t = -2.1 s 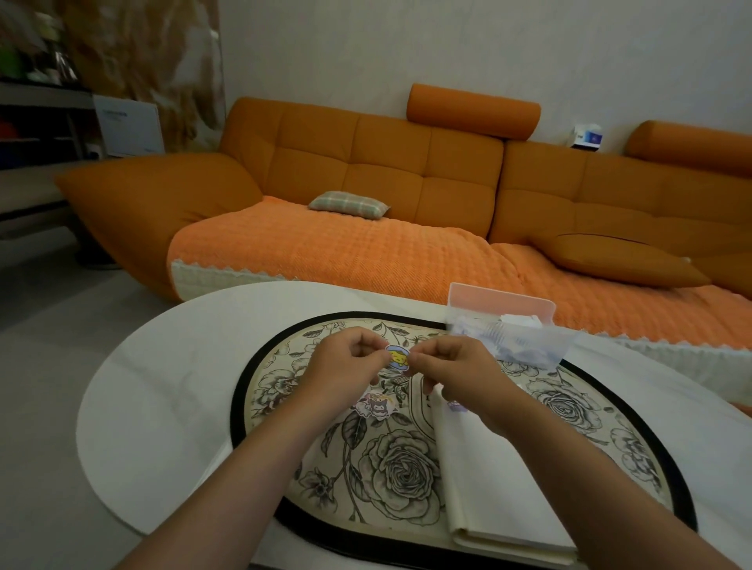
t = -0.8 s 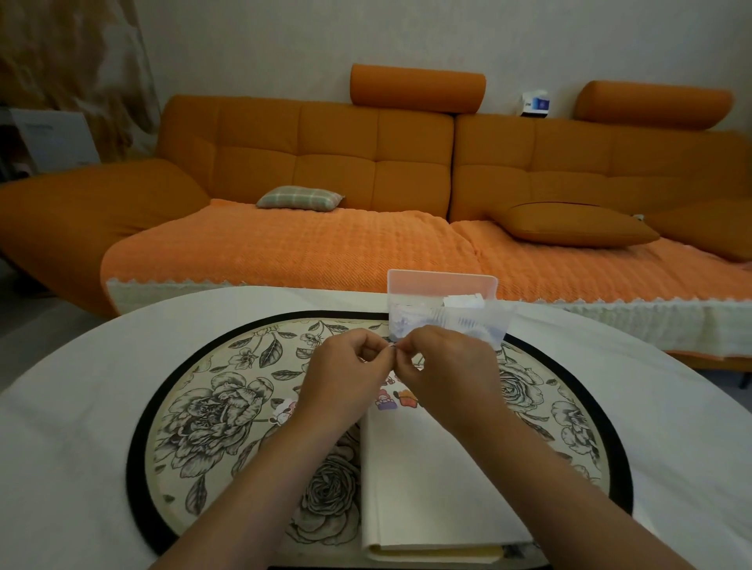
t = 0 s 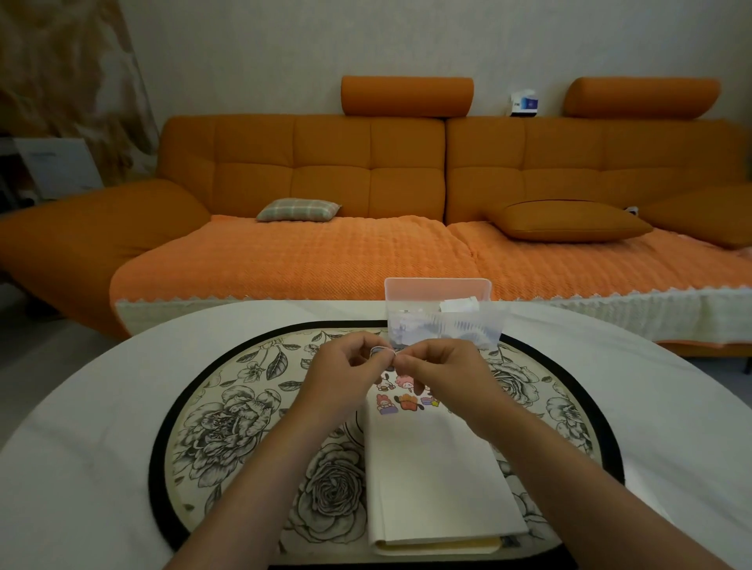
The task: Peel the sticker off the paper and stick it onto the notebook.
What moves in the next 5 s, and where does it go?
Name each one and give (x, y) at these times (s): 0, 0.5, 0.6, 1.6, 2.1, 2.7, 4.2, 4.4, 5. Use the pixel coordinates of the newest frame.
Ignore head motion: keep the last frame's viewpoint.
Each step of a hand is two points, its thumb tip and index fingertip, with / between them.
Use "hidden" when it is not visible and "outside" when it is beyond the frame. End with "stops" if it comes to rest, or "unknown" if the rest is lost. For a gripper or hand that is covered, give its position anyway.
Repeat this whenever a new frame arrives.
right hand: (397, 358)/(396, 366) (398, 351)/(385, 361) (395, 353)/(383, 361) (396, 353)/(391, 359) (392, 352)/(388, 362) (397, 357)/(391, 369) (402, 347)/(392, 354) (403, 344)/(393, 353) (399, 350)/(392, 358)

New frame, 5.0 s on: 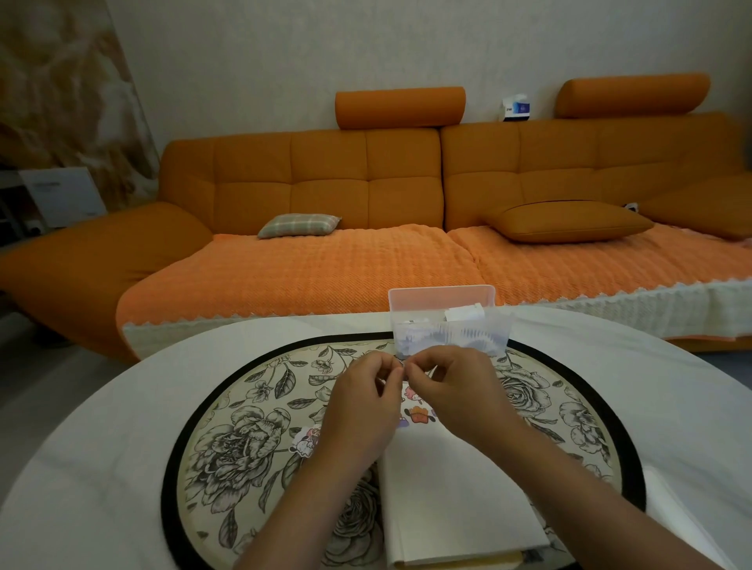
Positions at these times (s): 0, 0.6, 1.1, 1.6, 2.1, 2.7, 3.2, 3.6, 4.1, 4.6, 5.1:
round yellow and blue sticker: (402, 365) (392, 368) (397, 367) (403, 366) (397, 363) (361, 362) (348, 360) (362, 374) (392, 368) (391, 379) (399, 386)
left hand: (398, 365)/(405, 376) (395, 366)/(400, 366) (400, 367)/(402, 356) (403, 365)/(404, 369) (400, 364)/(403, 377) (352, 365)/(356, 380) (336, 364)/(344, 379) (351, 381)/(356, 399) (355, 348)/(380, 375) (385, 381)/(385, 397) (397, 388)/(388, 404)
right hand: (407, 363)/(400, 372) (407, 361)/(401, 376) (410, 362)/(403, 380) (406, 362)/(399, 368) (401, 364)/(398, 369) (419, 342)/(415, 346) (400, 299)/(399, 290) (372, 405)/(370, 384) (395, 369)/(398, 373) (404, 378)/(401, 386) (406, 384)/(406, 394)

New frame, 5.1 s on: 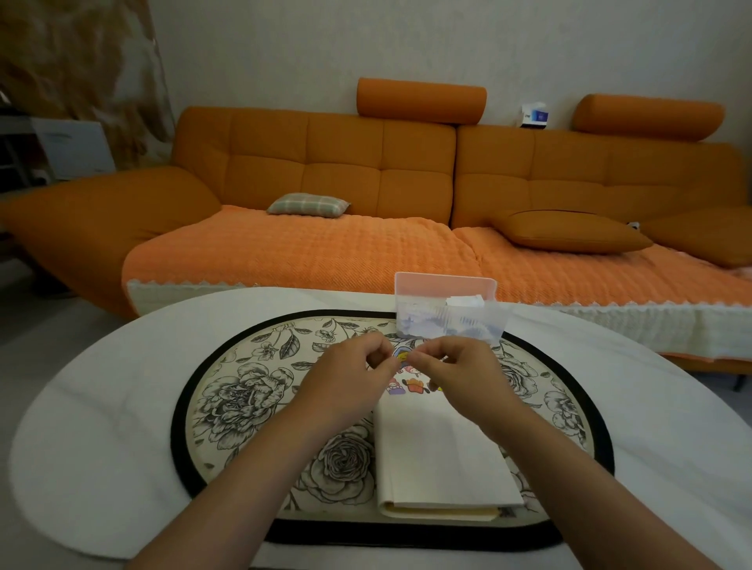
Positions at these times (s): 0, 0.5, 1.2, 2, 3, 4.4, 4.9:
round yellow and blue sticker: (403, 353) (402, 399) (399, 409) stops
left hand: (401, 355)/(391, 368) (384, 383)/(397, 363) (392, 394)/(399, 369) (399, 434)/(399, 419) (377, 406)/(381, 377) (301, 379)/(301, 380) (304, 385)/(309, 389)
right hand: (409, 352)/(408, 361) (403, 390)/(414, 404) (397, 401)/(416, 412) (415, 429)/(401, 407) (400, 404)/(392, 389) (317, 396)/(322, 389) (339, 381)/(333, 378)

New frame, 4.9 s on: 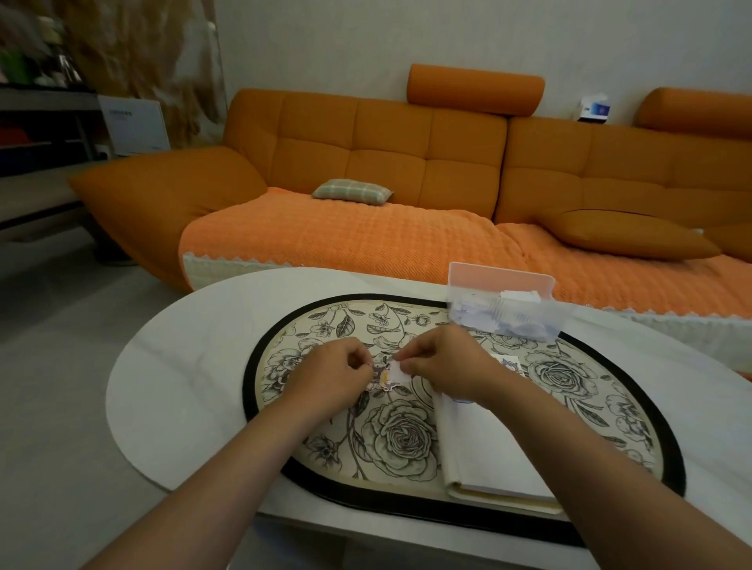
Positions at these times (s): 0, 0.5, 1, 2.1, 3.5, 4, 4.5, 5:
purple Kuromi character sticker: (380, 362) (408, 355) (447, 346) (465, 333) (464, 329) (469, 334) stops
left hand: (368, 363)/(372, 367) (405, 349)/(411, 349) (447, 343)/(445, 354) (461, 333)/(461, 345) (466, 330)/(458, 322) (467, 333)/(469, 346) (468, 332)/(471, 342) (464, 330)/(476, 336)
right hand: (401, 362)/(395, 358) (418, 346)/(418, 355) (457, 344)/(450, 348) (476, 331)/(467, 344) (481, 328)/(474, 346) (476, 331)/(467, 340) (480, 332)/(473, 344) (481, 324)/(473, 337)

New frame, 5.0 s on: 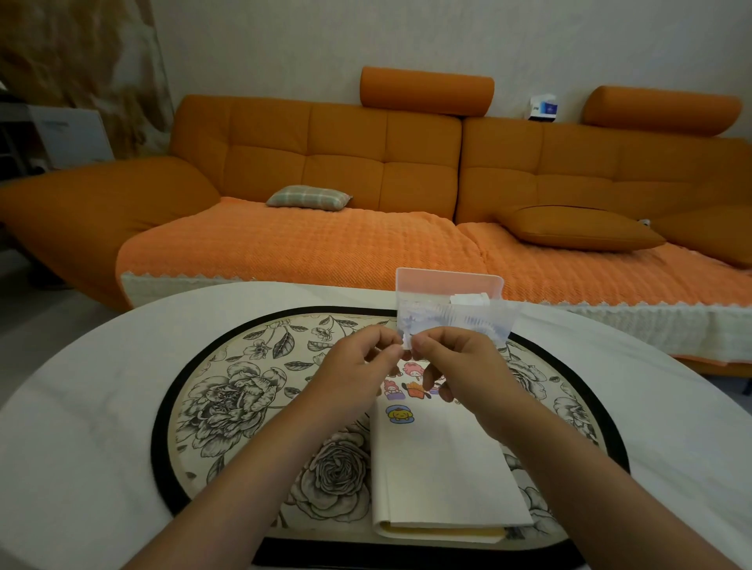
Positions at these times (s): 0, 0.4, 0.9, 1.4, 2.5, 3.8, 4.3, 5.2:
purple Kuromi character sticker: (404, 344) (394, 341) (367, 334) (366, 333) (403, 340) (431, 408) (425, 412) (427, 416)
white sticker backing paper: (408, 340) (397, 338) (424, 309) hidden hidden hidden hidden hidden
left hand: (397, 345)/(408, 350) (394, 342)/(399, 353) (362, 335)/(362, 348) (356, 337)/(360, 353) (390, 343)/(397, 353) (401, 391)/(407, 367) (400, 391)/(408, 367) (426, 427)/(434, 395)
right hand: (414, 337)/(407, 352) (406, 336)/(401, 350) (430, 302)/(426, 309) (417, 293)/(415, 283) (411, 344)/(404, 354) (429, 398)/(450, 418) (424, 402)/(449, 421) (441, 435)/(432, 427)

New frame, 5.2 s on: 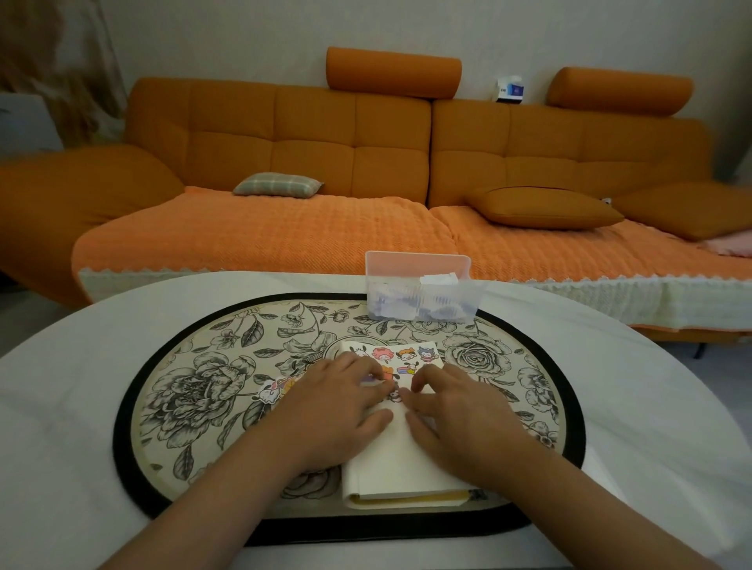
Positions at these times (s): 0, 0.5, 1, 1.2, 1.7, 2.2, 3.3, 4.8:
pink cartoon character sticker: hidden hidden hidden hidden hidden (295, 389) (349, 335) (399, 323)
left hand: (394, 403)/(402, 373) (396, 425)/(397, 401) (400, 425)/(397, 373) (396, 418)/(395, 383) (286, 370)/(292, 346) (287, 392)/(295, 374) (353, 331)/(354, 326) (394, 314)/(397, 323)
right hand: (408, 410)/(402, 404) (408, 407)/(386, 370) (411, 412)/(398, 393) (407, 409)/(393, 386) (320, 365)/(307, 348) (301, 379)/(312, 384) (358, 327)/(355, 334) (406, 318)/(399, 327)

